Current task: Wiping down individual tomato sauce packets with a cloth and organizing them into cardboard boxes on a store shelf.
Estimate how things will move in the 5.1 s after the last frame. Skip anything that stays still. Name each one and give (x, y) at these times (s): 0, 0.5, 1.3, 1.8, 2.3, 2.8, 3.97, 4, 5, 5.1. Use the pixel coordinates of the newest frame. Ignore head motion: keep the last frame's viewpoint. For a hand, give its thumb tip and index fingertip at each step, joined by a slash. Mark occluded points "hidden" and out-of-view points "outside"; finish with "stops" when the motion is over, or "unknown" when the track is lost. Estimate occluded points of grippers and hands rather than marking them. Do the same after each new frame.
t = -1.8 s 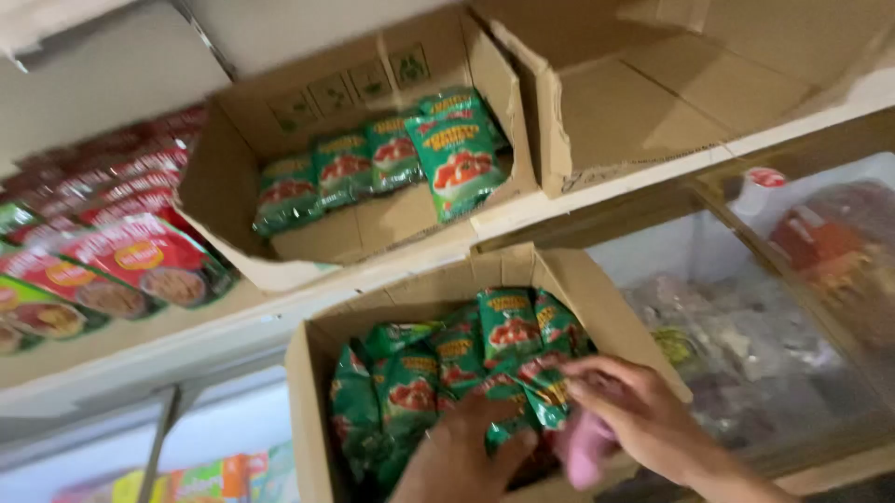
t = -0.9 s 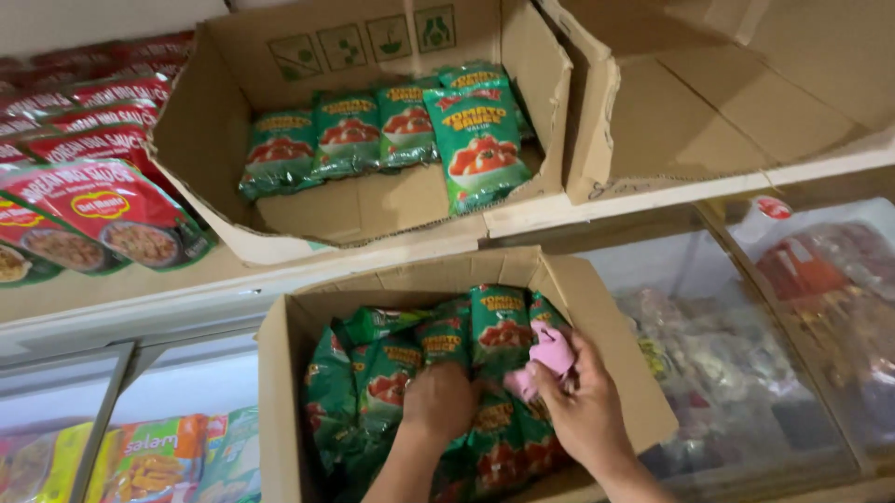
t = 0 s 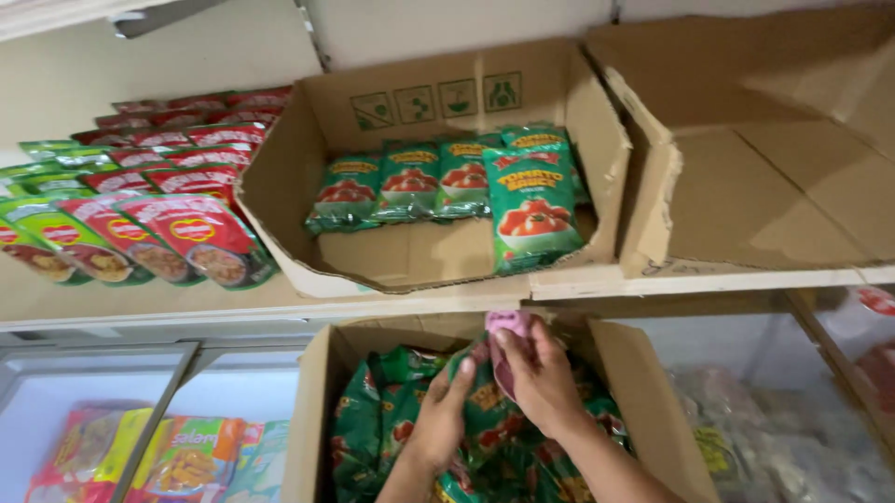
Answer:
pink cloth: (506, 338) (499, 329) (477, 387) (475, 383) (479, 405) (508, 374) (513, 386) (515, 388) (525, 386) (528, 387)
green tomato sauce packet: (482, 395) (485, 393) (452, 382) (443, 379) (451, 386) (455, 384) (462, 389) (464, 389) (476, 371) (481, 369)
left hand: (466, 362)/(480, 353) (455, 346)/(470, 380) (430, 341)/(457, 345) (410, 340)/(440, 353) (416, 334)/(436, 345) (413, 331)/(430, 350) (426, 335)/(443, 348) (421, 336)/(442, 347) (459, 339)/(474, 358) (467, 346)/(468, 351)
right hand: (497, 338)/(493, 325) (496, 348)/(504, 344) (487, 371)/(486, 338) (486, 386)/(488, 364) (461, 419)/(468, 405) (498, 374)/(506, 367) (495, 384)/(499, 364) (497, 383)/(500, 360) (494, 375)/(507, 370) (495, 367)/(509, 354)

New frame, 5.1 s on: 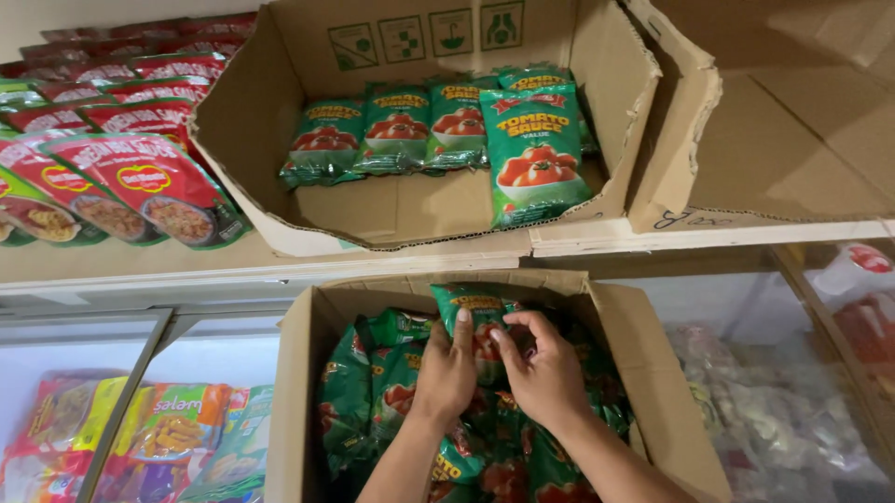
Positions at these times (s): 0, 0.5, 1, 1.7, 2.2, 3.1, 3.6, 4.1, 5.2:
pink cloth: (529, 354) (523, 342) (518, 331) (521, 336) (563, 318) (537, 336) (522, 349) (502, 353) (563, 320)
left hand: (464, 312)/(463, 317) (515, 348)/(505, 312) (504, 360)/(467, 297) (508, 354)/(470, 288) (501, 350)/(478, 290) (468, 319)/(485, 318) (468, 317)/(462, 297) (474, 318)/(446, 299) (467, 320)/(468, 301)
right hand: (494, 333)/(509, 320) (518, 325)/(517, 323) (514, 339)/(519, 301) (521, 326)/(525, 311) (546, 317)/(539, 293) (506, 337)/(503, 329) (512, 354)/(517, 328) (494, 356)/(494, 335) (540, 319)/(542, 303)

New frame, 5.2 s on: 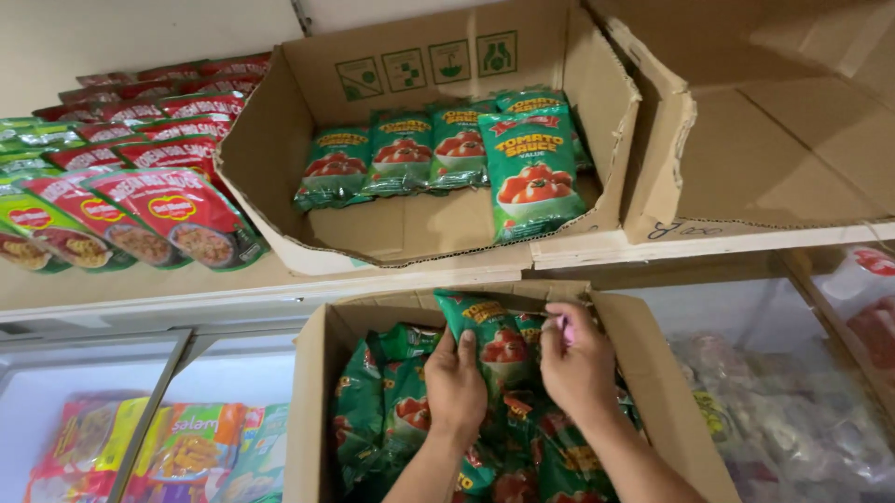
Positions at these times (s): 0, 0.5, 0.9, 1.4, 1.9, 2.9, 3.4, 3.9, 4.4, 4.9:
pink cloth: (565, 330) (555, 337) (600, 364) (544, 210) (536, 198) (625, 388) (755, 495) outside outside hidden
green tomato sauce packet: (491, 342) (503, 347) (518, 358) (433, 176) (435, 184) (445, 192) stops
left hand: (470, 331)/(472, 313) (497, 372)/(501, 319) (497, 357)/(510, 324) (397, 138)/(426, 146) (444, 167)/(389, 133) (597, 336)/(598, 332) outside outside outside outside
right hand: (542, 329)/(543, 313) (531, 327)/(534, 326) (582, 310)/(567, 307) (532, 159)/(518, 152) (517, 157)/(515, 146) (639, 322)/(612, 345) (880, 485)/(808, 495) outside outside outside

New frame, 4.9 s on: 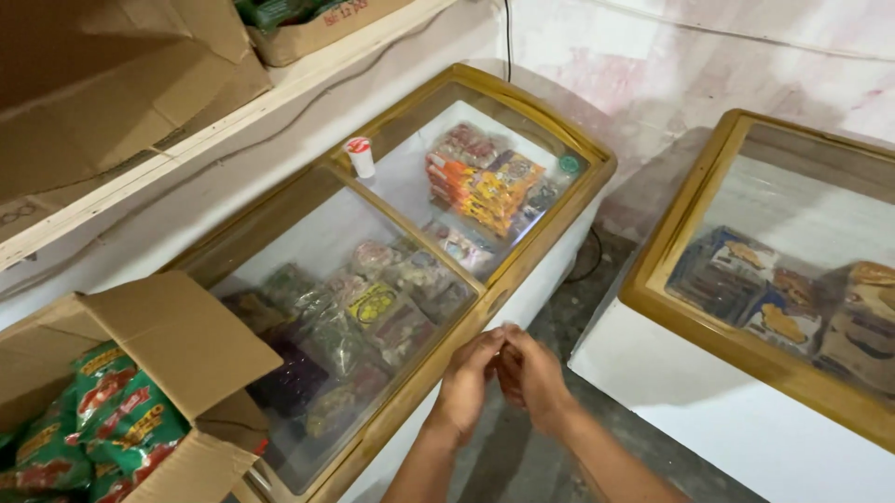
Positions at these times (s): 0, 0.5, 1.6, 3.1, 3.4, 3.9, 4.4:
pink cloth: hidden hidden hidden (219, 332) (189, 305) (134, 393) (87, 348)
green tomato sauce packet: (136, 430) (136, 430) (136, 430) (136, 430) (143, 453) (177, 444) outside
left hand: (495, 335)/(516, 343) (540, 348)/(533, 357) (498, 334)/(508, 346) (80, 293)/(129, 265) (131, 409)/(121, 434) (169, 437)/(165, 449) outside
right hand: (512, 333)/(516, 371) (509, 344)/(498, 352) (492, 354)/(482, 351) (208, 310)/(196, 278) (186, 306)/(170, 281) (124, 360)/(127, 358) (110, 327)/(118, 330)

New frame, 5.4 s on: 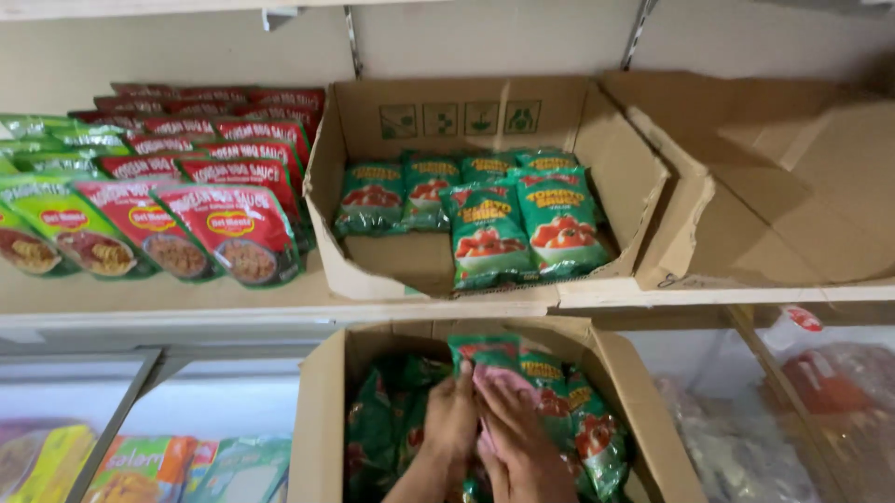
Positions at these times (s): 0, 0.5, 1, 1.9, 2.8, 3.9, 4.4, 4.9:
pink cloth: (503, 394) (496, 377) (556, 374) (547, 417) (546, 406) (524, 373) (524, 379) (516, 376)
green tomato sauce packet: (488, 384) (491, 379) (515, 401) (485, 374) (494, 382) (472, 369) stops
left hand: (466, 362)/(490, 376) (471, 356)/(498, 369) (511, 376)/(516, 382) (442, 338)/(485, 346) (461, 352)/(475, 350) (468, 350)/(458, 344) (469, 352)/(453, 342) (460, 347)/(465, 342)
right hand: (489, 435)/(484, 387) (493, 396)/(484, 351) (519, 384)/(514, 360) (549, 380)/(537, 363) (541, 389)/(546, 375) (521, 373)/(526, 354) (515, 375)/(519, 366) (508, 375)/(514, 357)

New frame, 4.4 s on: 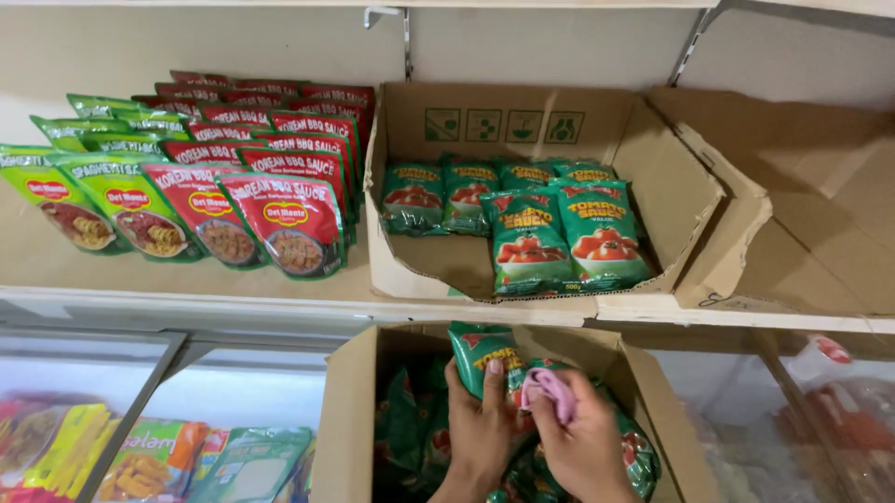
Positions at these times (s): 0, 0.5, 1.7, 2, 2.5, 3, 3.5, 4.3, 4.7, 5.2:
pink cloth: (547, 393) (541, 388) (596, 343) (606, 380) (582, 396) (573, 413) (569, 389) (572, 389) (566, 400) (535, 420)
green tomato sauce packet: (496, 377) (497, 379) (534, 415) (524, 401) (511, 387) (512, 379) (507, 383) stops
left hand: (494, 361)/(478, 351) (486, 356)/(488, 352) (518, 373)/(542, 374) (501, 367)/(550, 384) (517, 365)/(516, 356) (531, 377)/(505, 354) (521, 382)/(498, 358) (514, 374)/(505, 368) stops
right hand: (539, 388)/(543, 379) (534, 387)/(539, 369) (583, 347)/(588, 329) (602, 370)/(598, 346) (570, 397)/(570, 374) (546, 411)/(557, 397) (560, 397)/(567, 383) (559, 396)/(561, 373) (557, 396)/(560, 380) (531, 421)/(530, 403)

